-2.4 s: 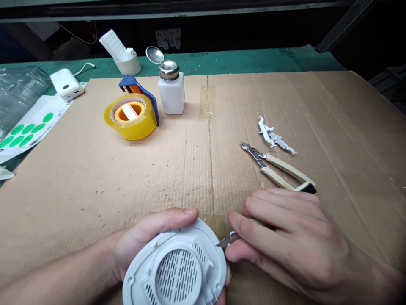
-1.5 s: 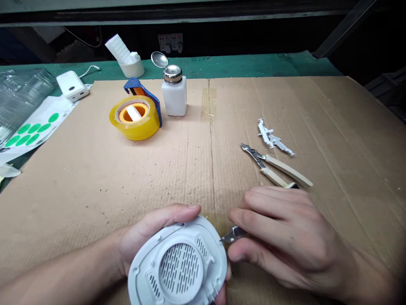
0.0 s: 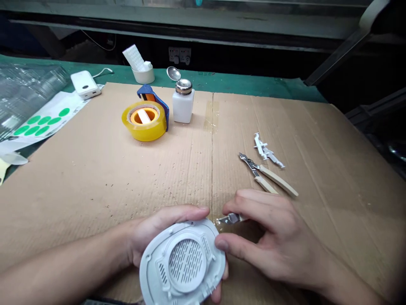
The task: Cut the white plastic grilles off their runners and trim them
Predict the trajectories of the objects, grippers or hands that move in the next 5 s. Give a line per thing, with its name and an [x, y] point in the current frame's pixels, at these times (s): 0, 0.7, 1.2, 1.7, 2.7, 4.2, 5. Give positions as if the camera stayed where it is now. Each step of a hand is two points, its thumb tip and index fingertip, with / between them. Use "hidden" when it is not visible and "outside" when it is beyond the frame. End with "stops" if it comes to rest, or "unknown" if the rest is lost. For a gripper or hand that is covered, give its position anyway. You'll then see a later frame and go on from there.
white oval plastic grille: [183, 263] [186, 258] [179, 240] [125, 158] [121, 176] stops
white oval plastic grille: hidden hidden hidden [113, 155] [169, 224] [175, 264] [177, 264]
metal utility knife: [233, 219] [253, 188] [259, 188] [290, 174] [286, 171] [222, 236] [226, 230]
left hand: [203, 202]/[225, 280] [200, 198]/[223, 278] [188, 182]/[212, 252] [102, 143]/[129, 139] [173, 167]/[210, 207] [190, 203]/[225, 293] [196, 202]/[222, 280]
right hand: [215, 235]/[226, 223] [231, 186]/[240, 191] [236, 182]/[248, 188] [273, 167]/[271, 177] [269, 169]/[271, 156] [220, 237]/[229, 234] [213, 248]/[220, 226]

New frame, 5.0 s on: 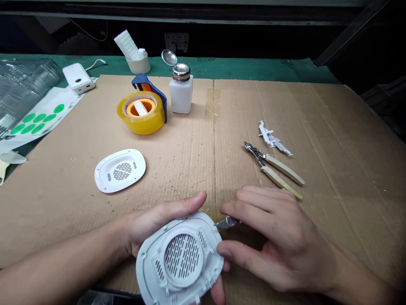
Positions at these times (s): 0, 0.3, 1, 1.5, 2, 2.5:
white oval plastic grille: [180, 258] [182, 259] [181, 259] [181, 260] [188, 256] [189, 254]
metal utility knife: [230, 222] [230, 215] [254, 180] [247, 191] [236, 188] [232, 187]
left hand: [198, 194]/[228, 273] [193, 189]/[228, 270] [191, 191]/[226, 273] [190, 189]/[230, 277] [197, 190]/[225, 268] [198, 188]/[223, 266]
right hand: [217, 241]/[224, 218] [213, 225]/[228, 225] [260, 179]/[242, 169] [239, 186]/[234, 176] [253, 181]/[246, 174] [248, 189]/[237, 187]

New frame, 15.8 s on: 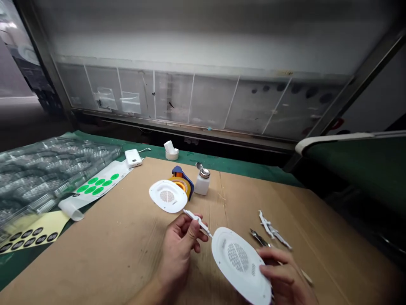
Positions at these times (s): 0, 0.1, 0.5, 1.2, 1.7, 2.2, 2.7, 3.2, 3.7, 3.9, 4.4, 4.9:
pair of white grilles joined by a runner: [198, 222] [202, 226] [237, 269] [225, 258] [219, 248] [222, 246] [203, 221] [203, 221] [203, 222] [194, 216] [191, 217] [195, 219]
left hand: [199, 215]/[202, 216] [206, 222]/[205, 226] [249, 277]/[239, 282] [231, 248]/[224, 256] [224, 243]/[218, 247] [231, 245]/[222, 241] [205, 223]/[197, 216] [204, 222]/[198, 216] [204, 223]/[197, 216] [201, 220]/[192, 211] [193, 221]/[192, 213] [200, 221]/[196, 214]

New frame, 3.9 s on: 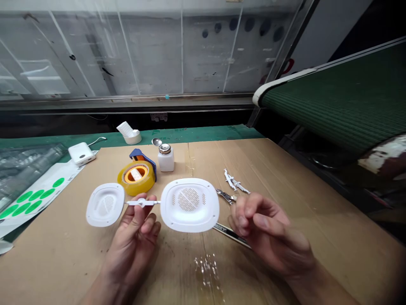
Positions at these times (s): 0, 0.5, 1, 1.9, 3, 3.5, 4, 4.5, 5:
pair of white grilles joined by a runner: [141, 202] [144, 203] [146, 204] [153, 206] [163, 218] [163, 219] [172, 212] [176, 209] [148, 172]
left hand: [144, 206]/[144, 196] [147, 207]/[146, 198] [150, 206]/[149, 198] [150, 208]/[152, 200] [161, 222]/[170, 210] [161, 225]/[169, 213] [170, 215]/[180, 208] [155, 247]/[154, 205] [147, 216]/[136, 184]
right hand: [256, 219]/[250, 217] [295, 236]/[292, 237] [300, 245]/[295, 246] [241, 195]/[233, 195] unknown

